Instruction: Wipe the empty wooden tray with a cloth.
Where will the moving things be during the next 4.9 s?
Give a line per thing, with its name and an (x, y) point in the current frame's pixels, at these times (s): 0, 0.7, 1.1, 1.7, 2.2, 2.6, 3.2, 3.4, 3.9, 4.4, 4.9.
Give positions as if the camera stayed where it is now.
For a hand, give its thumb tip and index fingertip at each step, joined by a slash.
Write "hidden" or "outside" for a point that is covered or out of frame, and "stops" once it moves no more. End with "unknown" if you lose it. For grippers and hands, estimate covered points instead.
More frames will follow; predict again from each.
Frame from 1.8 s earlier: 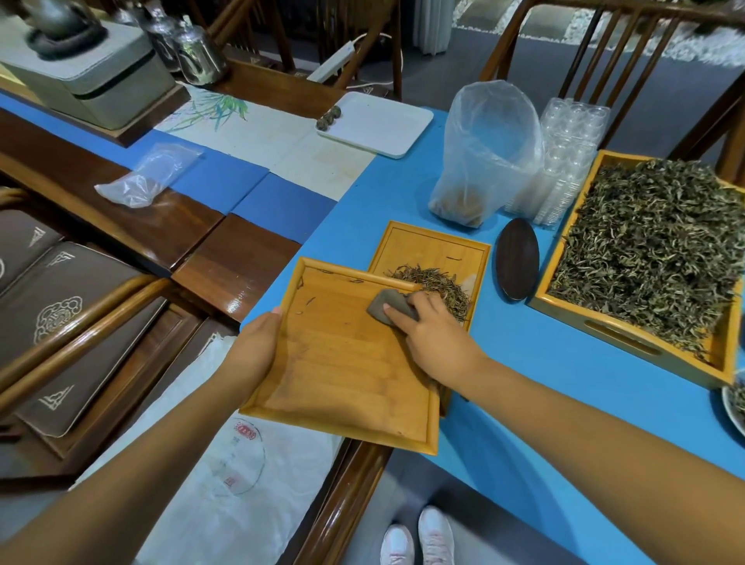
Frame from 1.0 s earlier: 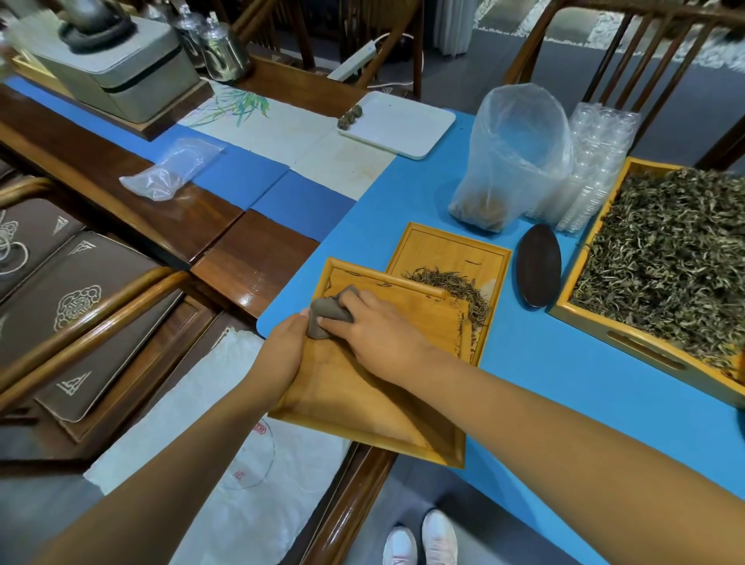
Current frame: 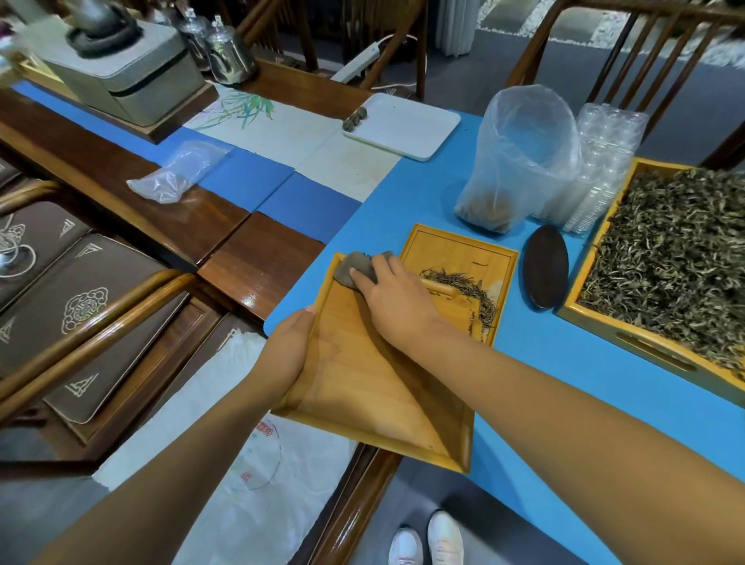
square wooden tray: (380, 361) (352, 352) (345, 351) (345, 361) (337, 359) (344, 354) (446, 349) (498, 366) (556, 406) (547, 415) (550, 418)
gray cloth: (356, 270) (445, 287) (421, 373) (442, 312) (446, 293) (457, 296) (605, 315) (702, 354) outside outside outside
left hand: (307, 304)/(322, 321) (276, 305)/(288, 315) (272, 304)/(283, 318) (272, 310)/(284, 321) (261, 317)/(276, 332) (269, 317)/(283, 332) (387, 300)/(401, 321) (453, 309)/(466, 329) (545, 349)/(549, 375) (543, 362)/(529, 386) (540, 370)/(529, 368)
right hand: (376, 290)/(355, 256) (465, 309)/(439, 276) (460, 398)/(422, 388) (464, 317)/(430, 305) (469, 305)/(441, 283) (476, 311)/(449, 283) (607, 342)/(581, 302) (689, 382)/(665, 339) outside outside outside

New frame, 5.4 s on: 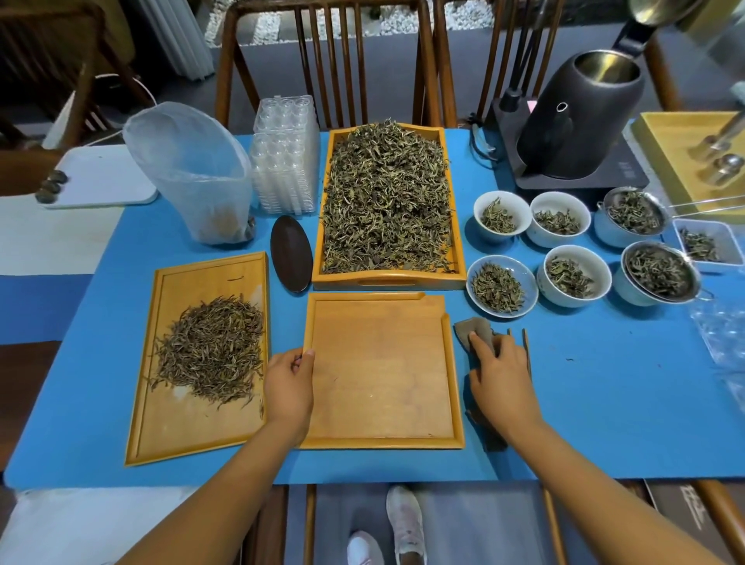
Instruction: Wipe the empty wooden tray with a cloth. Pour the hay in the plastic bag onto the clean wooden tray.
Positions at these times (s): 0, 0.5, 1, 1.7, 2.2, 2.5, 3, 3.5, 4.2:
gray cloth: (476, 359) (475, 358) (491, 403) stops
large translucent plastic bag: (197, 176) (197, 176) (197, 176) (197, 176) (197, 176) (193, 166) (179, 149) (215, 157) (318, 292)
portion of hay-like dried leaves: (225, 225) (225, 225) (225, 225) (225, 225) (225, 225) (226, 214) (218, 221) (264, 240) (344, 362)
left hand: (306, 348)/(307, 353) (307, 348)/(299, 342) (255, 253)/(254, 259) (171, 251)/(160, 242) (210, 245)/(186, 213) (213, 232)/(205, 216) (195, 219)/(196, 218) (235, 245)/(241, 239) (328, 354)/(331, 341)
right hand: (477, 368)/(478, 331) (475, 362)/(474, 332) (431, 256)/(437, 227) (276, 225)/(281, 208) (233, 232)/(256, 221) (236, 218)/(244, 219) (220, 210)/(238, 202) (241, 259)/(268, 203) (348, 369)/(363, 305)

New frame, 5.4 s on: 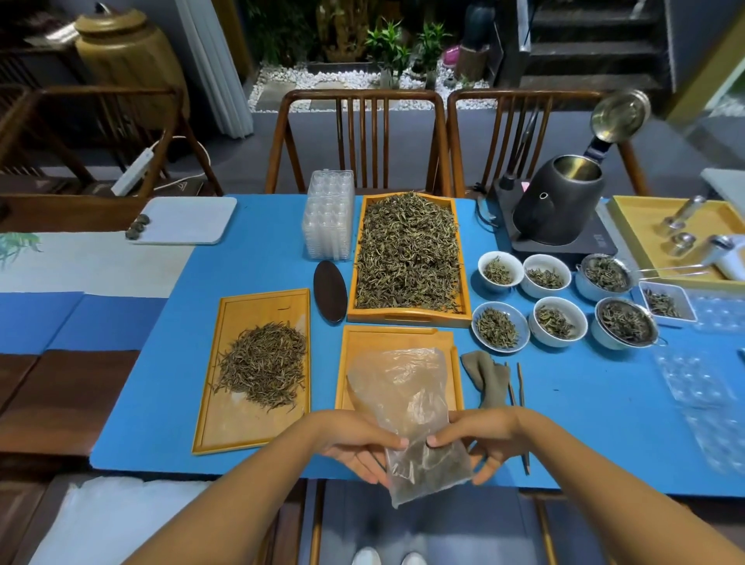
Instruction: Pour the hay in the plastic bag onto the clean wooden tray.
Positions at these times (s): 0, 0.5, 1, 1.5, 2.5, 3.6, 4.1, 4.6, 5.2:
large translucent plastic bag: (407, 422) (412, 415) (419, 390) (421, 371) (427, 361) (442, 346) (436, 350) (386, 304) (335, 234)
portion of hay-like dried leaves: (426, 466) (435, 449) (431, 403) (426, 381) (406, 401) stops
left hand: (412, 442)/(409, 457) (414, 416)/(413, 446) (404, 371)/(404, 409) (400, 351)/(399, 386) (407, 331)/(398, 379) (423, 310)/(414, 362) (430, 341)/(416, 380) (388, 338)/(380, 342) (312, 281)/(306, 272)
right hand: (427, 444)/(424, 440) (432, 404)/(435, 436) (433, 353)/(432, 398) (429, 330)/(427, 376) (432, 307)/(439, 359) (453, 286)/(458, 338) (453, 318)/(452, 357) (413, 334)/(408, 328) (336, 288)/(343, 269)

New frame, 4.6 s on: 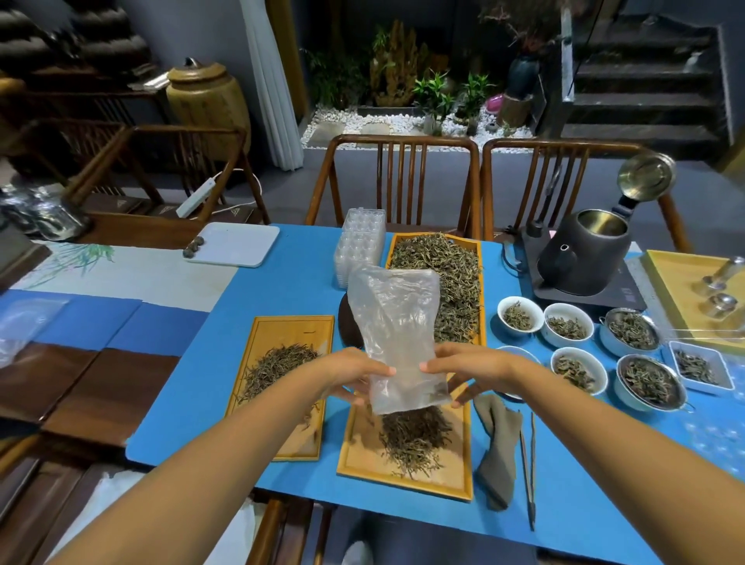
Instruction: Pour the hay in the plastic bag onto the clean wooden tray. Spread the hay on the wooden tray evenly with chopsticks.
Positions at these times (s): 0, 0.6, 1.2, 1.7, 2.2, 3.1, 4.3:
large translucent plastic bag: (398, 338) (362, 269) (366, 267) (350, 266) stops
wooden chopstick tongs: (529, 468) (529, 468) (529, 468) (529, 468) (529, 468) (529, 468) (416, 450)
left hand: (397, 370)/(390, 373) (336, 309)/(332, 301) (343, 305)/(343, 293) (343, 303)/(331, 282) (344, 318)/(318, 295) (356, 412)/(350, 389) (354, 415)/(353, 394)
right hand: (420, 369)/(417, 363) (357, 318)/(366, 300) (361, 306)/(372, 299) (361, 314)/(381, 302) (410, 344)/(427, 334) (518, 461)/(536, 456) (425, 474)/(432, 465)

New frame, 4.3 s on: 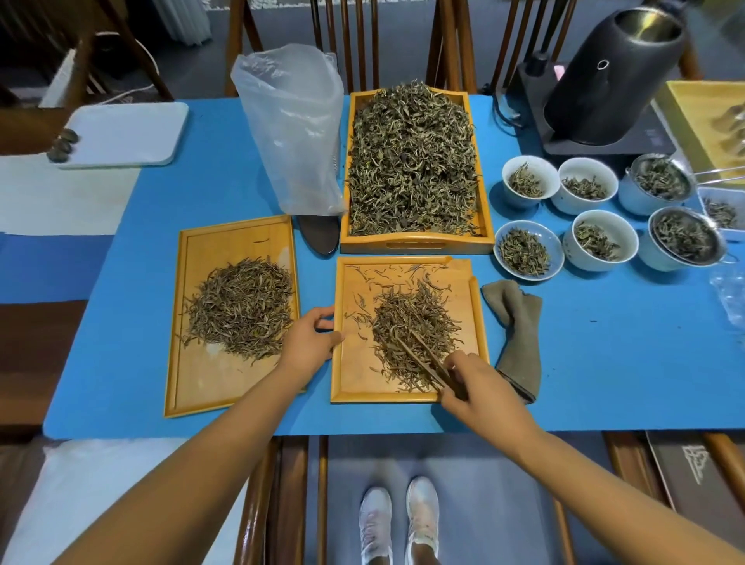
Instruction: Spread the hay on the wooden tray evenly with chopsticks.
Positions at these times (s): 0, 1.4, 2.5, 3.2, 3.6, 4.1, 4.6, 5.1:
wooden chopstick tongs: (433, 365) (406, 349) (418, 326) (431, 345) (444, 315) (455, 357) (478, 360) (434, 372)
portion of hay-like dried leaves: (413, 333) (401, 336) (394, 330) (397, 330) (399, 329) (401, 329) stops
right hand: (441, 385)/(447, 374) (422, 369)/(427, 355) (431, 347)/(438, 335) (447, 368)/(451, 351) (451, 335)/(459, 324) (463, 380)/(470, 371) (484, 388)/(494, 376) (436, 384)/(440, 372)

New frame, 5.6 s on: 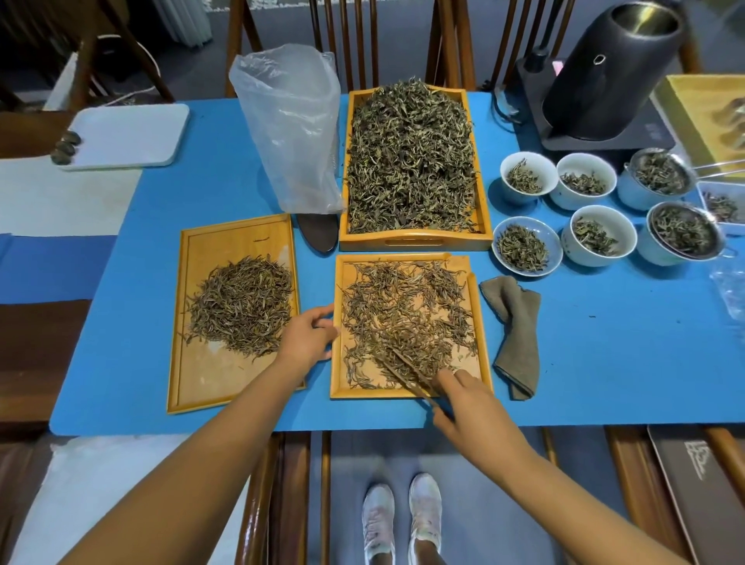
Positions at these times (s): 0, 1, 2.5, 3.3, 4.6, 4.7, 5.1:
wooden chopstick tongs: (413, 379) (482, 394) (443, 327) (565, 336) (558, 345) stops
left hand: (332, 327)/(332, 304) (332, 327)/(331, 304) (332, 328)/(330, 304) (331, 328)/(330, 304) (333, 310)/(343, 309) (332, 308)/(334, 304) (328, 306)/(330, 303)
right hand: (433, 401)/(432, 384) (488, 416)/(491, 398) (447, 350)/(455, 336) (554, 338)/(571, 330) (481, 307)/(474, 307) (482, 306)/(475, 307) (485, 301)/(476, 305)

